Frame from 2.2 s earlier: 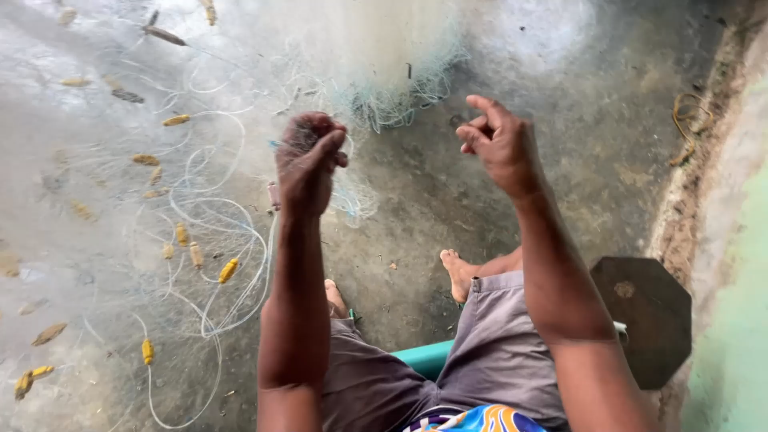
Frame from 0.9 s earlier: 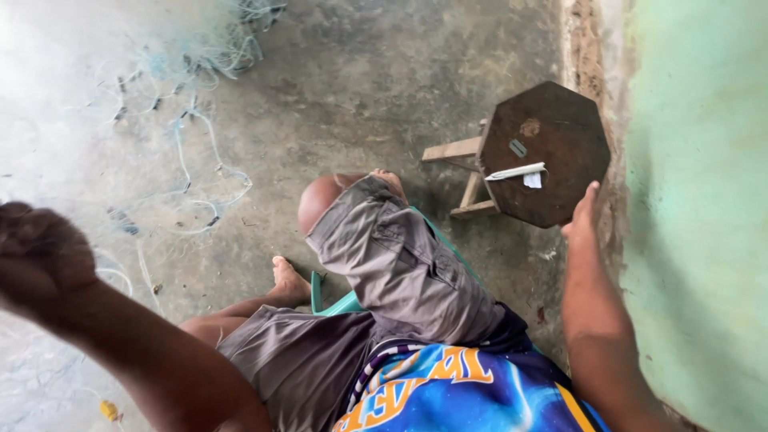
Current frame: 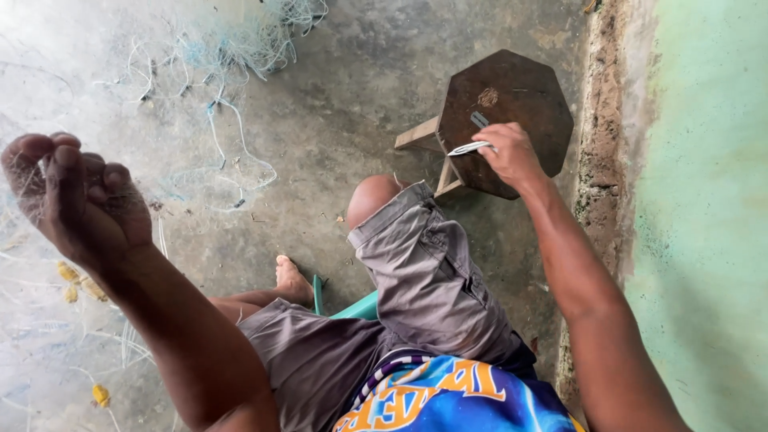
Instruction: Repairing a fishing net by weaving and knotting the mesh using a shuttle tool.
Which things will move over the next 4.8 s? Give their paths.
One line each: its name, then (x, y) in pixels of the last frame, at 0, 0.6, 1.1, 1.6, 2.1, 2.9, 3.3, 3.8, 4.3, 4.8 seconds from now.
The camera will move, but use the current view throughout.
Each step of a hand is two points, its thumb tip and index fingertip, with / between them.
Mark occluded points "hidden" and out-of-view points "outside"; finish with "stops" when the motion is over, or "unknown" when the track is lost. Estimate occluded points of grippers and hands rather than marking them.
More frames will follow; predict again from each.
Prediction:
white netting shuttle: (472, 148) (365, 86) (106, 102) (134, 60) (145, 49) (151, 73) (143, 66) (129, 85) (136, 73) (113, 71)
translucent fishing net with floats: (54, 192) (47, 177) (76, 139) (96, 131) (89, 135) (66, 149) (52, 154) (55, 152) (48, 151) (31, 150)
left hand: (71, 146)/(46, 152) (77, 129)/(49, 134) (152, 114)/(108, 91) (151, 97)/(131, 90) (146, 106)/(125, 98) (82, 120)/(97, 108) (67, 122)/(78, 112) (71, 118)/(85, 111) (56, 117)/(80, 111) (24, 116)/(35, 119)
right hand: (481, 147)/(474, 138) (390, 90)/(393, 81) (194, 98)/(192, 89) (195, 59)/(194, 52) (197, 22)/(188, 20) (194, 48)/(189, 57) (203, 36)/(201, 52) (182, 41)/(182, 58) (193, 35)/(194, 54) (182, 34)/(186, 52)

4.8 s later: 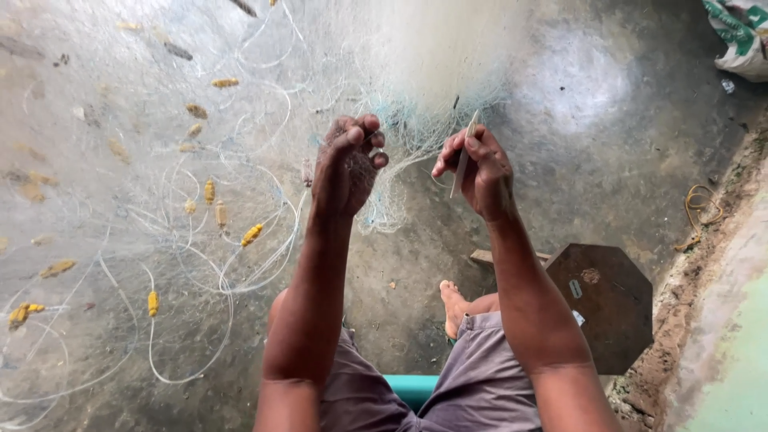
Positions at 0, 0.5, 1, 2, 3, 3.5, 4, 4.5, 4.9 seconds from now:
white netting shuttle: (462, 156) (458, 158) (457, 158) (442, 161) (381, 134) (378, 130) (428, 94) (460, 109) (396, 173)
translucent fishing net with floats: (342, 150) (341, 140) (335, 138) (323, 143) (326, 146) (331, 146) (329, 146) (328, 144) (324, 139)
left hand: (361, 133)/(358, 134) (355, 129)/(353, 132) (363, 143)/(350, 137) (345, 139)/(340, 138) (355, 146)/(363, 117) (369, 150)/(358, 121) (369, 148)/(359, 136) (365, 144)/(350, 139) (363, 137)/(348, 134)
right hand: (470, 138)/(458, 145) (465, 139)/(452, 147) (462, 141)/(449, 148) (425, 152)/(418, 149) (382, 139)/(388, 136) (365, 127)/(369, 118) (432, 78)/(426, 68) (470, 88)/(452, 80) (375, 154)/(357, 150)

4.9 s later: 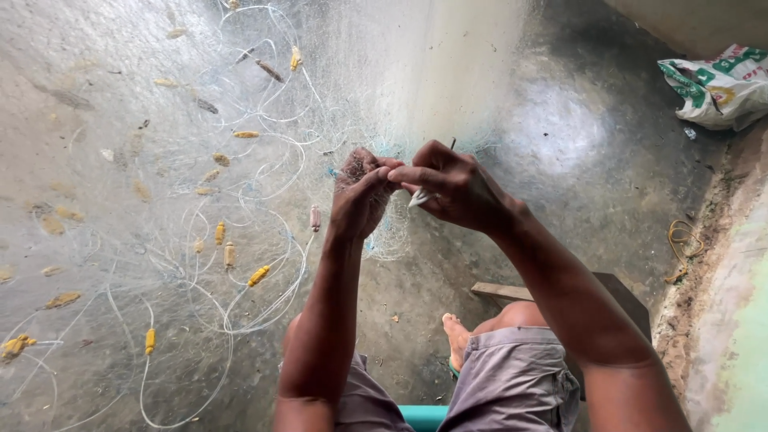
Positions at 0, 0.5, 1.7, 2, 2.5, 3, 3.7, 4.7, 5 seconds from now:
white netting shuttle: (421, 196) (408, 193) (444, 172) (443, 177) (449, 175) (435, 182) (433, 183) (450, 200) (417, 215)
left hand: (387, 169)/(373, 167) (371, 163)/(372, 166) (386, 188)/(374, 179) (388, 183)/(377, 177) (377, 172)/(387, 174) (389, 190)/(382, 184) (390, 184)/(384, 178) (391, 177)/(384, 171) (394, 176)/(387, 171)
right hand: (402, 180)/(389, 176) (395, 173)/(390, 172) (404, 170)/(405, 166) (401, 173)/(402, 169) (406, 172)/(407, 167) (400, 176)/(400, 171) (403, 177)/(401, 173) (463, 182)/(446, 175) (419, 200)/(412, 194)

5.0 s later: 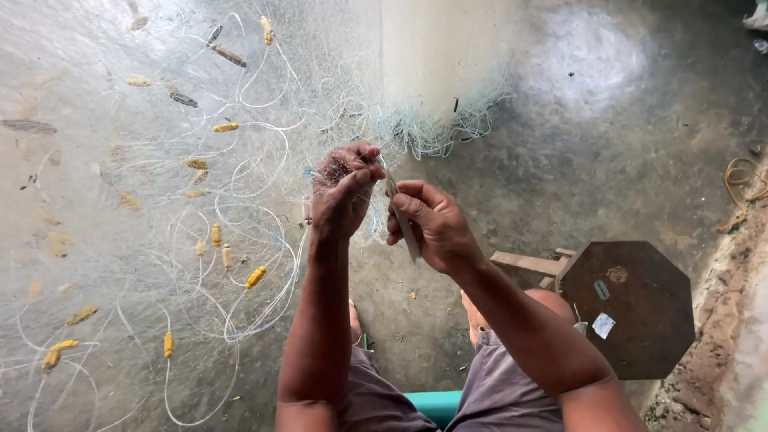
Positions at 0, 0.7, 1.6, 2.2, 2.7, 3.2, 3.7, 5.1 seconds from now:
white netting shuttle: (401, 214) (400, 197) (425, 168) (508, 193) (509, 234) (416, 304) (412, 288) hidden
translucent fishing net with floats: (335, 172) (337, 171) (332, 172) (329, 173) (332, 180) (332, 200) (325, 205) (314, 188)
left hand: (367, 174)/(360, 168) (373, 177)/(363, 172) (375, 163)/(365, 161) (371, 159)/(359, 160) (375, 164)/(364, 167) (372, 191)/(362, 194) (365, 198)/(355, 202) (365, 173)/(354, 172)
right hand: (400, 198)/(394, 189) (392, 184)/(392, 180) (434, 170)/(420, 150) (530, 195)/(510, 178) (523, 226)/(506, 217) (405, 307)/(397, 303) (394, 291)/(389, 291) (397, 180)/(390, 187)

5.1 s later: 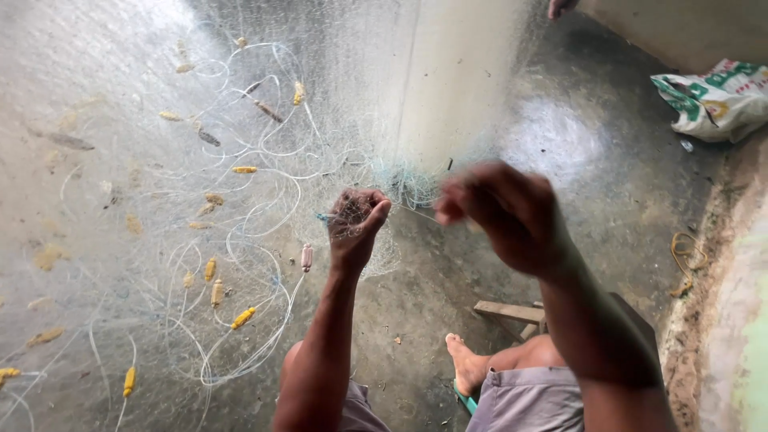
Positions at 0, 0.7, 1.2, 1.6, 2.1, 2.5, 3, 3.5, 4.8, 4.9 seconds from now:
white netting shuttle: hidden (235, 264) (427, 200) (423, 194) (418, 191) (415, 188) (411, 187) (412, 180) (428, 198) (426, 193)
translucent fishing net with floats: (348, 211) (370, 202) (356, 203) (367, 195) (371, 194) (370, 195) (371, 197) (369, 195) (361, 191) (361, 190)
left hand: (394, 202)/(383, 201) (397, 218)/(388, 210) (387, 200)/(376, 198) (400, 196)/(389, 192) (401, 193)/(391, 192) (402, 194)/(393, 194) (404, 198)/(394, 199) (409, 189)/(393, 195) (397, 193)/(384, 191) (398, 193)/(385, 191)
right hand: (456, 193)/(448, 199) (251, 267)/(283, 264) (432, 205)/(422, 200) (427, 197)/(420, 196) (422, 196)/(418, 194) (416, 190)/(414, 190) (412, 186)/(417, 186) (406, 180)/(407, 172) (429, 184)/(426, 180) (424, 185)/(423, 179)

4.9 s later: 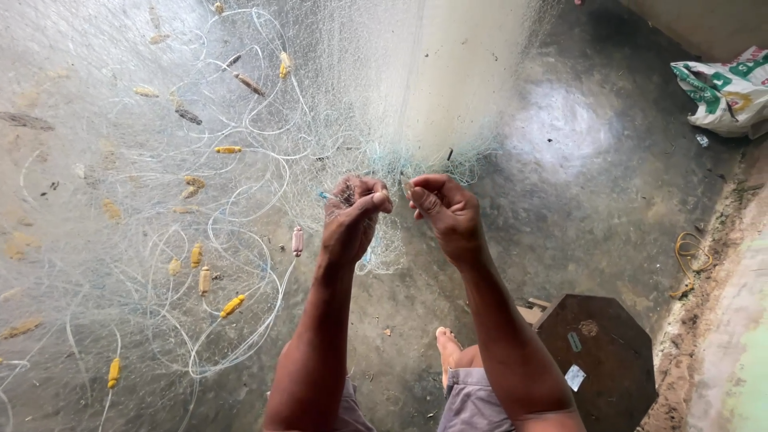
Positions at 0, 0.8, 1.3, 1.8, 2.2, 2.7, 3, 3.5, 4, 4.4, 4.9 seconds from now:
white netting shuttle: (415, 199) (400, 194) (395, 191) (393, 191) (430, 213) (473, 262) (452, 282) (410, 329) (421, 322) (400, 311) (502, 282)
translucent fishing net with floats: (343, 193) (347, 198) (350, 200) (354, 203) (358, 203) (344, 200) (340, 202) (340, 208) (336, 201) stops
left hand: (385, 198)/(371, 194) (390, 201)/(369, 204) (395, 203)/(376, 204) (412, 199)/(390, 207) (407, 196)/(398, 201) (396, 198)/(388, 198) (388, 200)/(378, 199) (373, 217)/(364, 215) (378, 203)/(351, 209) (384, 201)/(356, 213) (382, 213)/(367, 197)
right hand: (413, 191)/(413, 183) (403, 194)/(400, 190) (396, 192)/(399, 189) (395, 194)/(405, 174) (418, 225)/(426, 199) (488, 272)/(467, 257) (450, 284)/(433, 276) (406, 334)/(389, 329) (408, 320)/(394, 327) (400, 316)/(383, 329) (519, 252)/(500, 265)

